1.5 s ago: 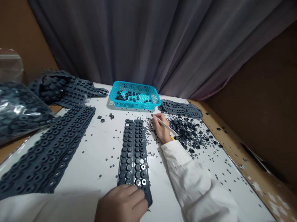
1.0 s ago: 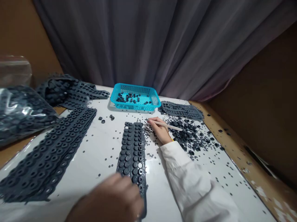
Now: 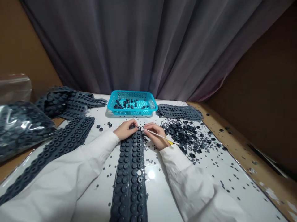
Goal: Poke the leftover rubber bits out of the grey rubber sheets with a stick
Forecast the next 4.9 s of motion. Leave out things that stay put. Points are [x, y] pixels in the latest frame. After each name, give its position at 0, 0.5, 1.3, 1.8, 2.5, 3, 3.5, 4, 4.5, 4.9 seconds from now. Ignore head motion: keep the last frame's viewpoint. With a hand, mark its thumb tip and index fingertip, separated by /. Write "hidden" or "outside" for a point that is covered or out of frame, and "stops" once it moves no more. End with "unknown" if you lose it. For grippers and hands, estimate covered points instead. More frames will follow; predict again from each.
white stick: [160, 136] [157, 138] [153, 141] [155, 141] [161, 138] [159, 139] [158, 142] [161, 139] [162, 135] [162, 135]
left hand: [138, 129]/[137, 128] [140, 129]/[137, 124] [140, 130]/[138, 124] [140, 131]/[138, 125] [139, 131]/[140, 125] [139, 130]/[139, 125] [139, 130]/[139, 125] [139, 130]/[139, 124] [137, 128]/[139, 124] [137, 127]/[139, 122]
right hand: [144, 131]/[145, 130] [143, 134]/[143, 133] [142, 132]/[140, 132] [144, 130]/[142, 131] [145, 130]/[145, 130] [143, 133]/[142, 133] [143, 133]/[141, 132] [147, 129]/[145, 129] [150, 126]/[150, 127] [150, 126]/[150, 126]

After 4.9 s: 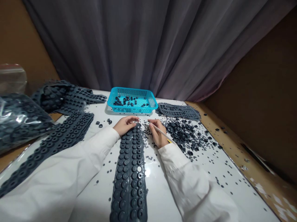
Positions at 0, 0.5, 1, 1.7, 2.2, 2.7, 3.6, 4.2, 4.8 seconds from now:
grey rubber sheet: [131, 166] [131, 167] [131, 168] [131, 168] [131, 168] [131, 168] [132, 168] [131, 167] [124, 193]
white stick: [162, 133] [161, 134] [153, 137] [153, 137] [155, 135] [154, 144] [154, 141] [152, 140] [151, 143]
left hand: [137, 124]/[139, 119] [133, 128]/[136, 125] [133, 129]/[135, 127] [133, 128]/[135, 123] [132, 132]/[133, 129] [133, 132]/[134, 129] [133, 136]/[134, 130] [133, 137]/[133, 129] [123, 133]/[128, 122]
right hand: [150, 124]/[150, 124] [145, 126]/[145, 126] [138, 132]/[137, 132] [143, 126]/[141, 124] [139, 134]/[139, 133] [140, 131]/[138, 131] [139, 138]/[137, 137] [149, 129]/[145, 128] [155, 124]/[153, 126]

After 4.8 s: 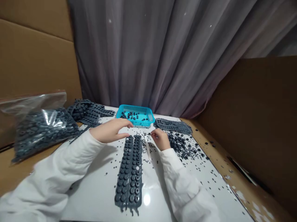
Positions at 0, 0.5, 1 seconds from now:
right hand: [151, 134]/[150, 135] [181, 177]/[172, 186] [149, 190]/[127, 174]

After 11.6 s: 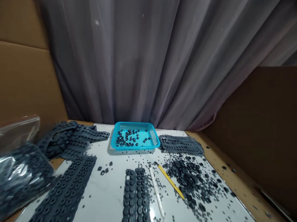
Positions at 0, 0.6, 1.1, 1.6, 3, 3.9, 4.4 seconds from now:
grey rubber sheet: [136, 200] [136, 200] [136, 200] [136, 200] [134, 216] [135, 207] [135, 213]
white stick: [157, 192] [157, 192] [157, 192] [157, 192] [157, 192] [156, 195] [185, 174]

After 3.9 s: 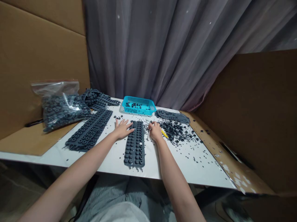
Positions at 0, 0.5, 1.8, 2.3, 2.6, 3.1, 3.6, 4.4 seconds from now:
white stick: [149, 132] [168, 116] [149, 132] [150, 133] [157, 131] [150, 133] [157, 131] [151, 140]
left hand: [133, 130]/[133, 124] [134, 129]/[131, 114] [138, 137]/[140, 132] [136, 140]/[139, 134] [136, 140]/[140, 134] unknown
right hand: [151, 129]/[148, 129] [162, 119]/[159, 123] [140, 130]/[140, 131] [143, 126]/[141, 126] [144, 128]/[145, 129] [140, 132]/[141, 133] [147, 125]/[147, 126] [140, 134]/[139, 136]

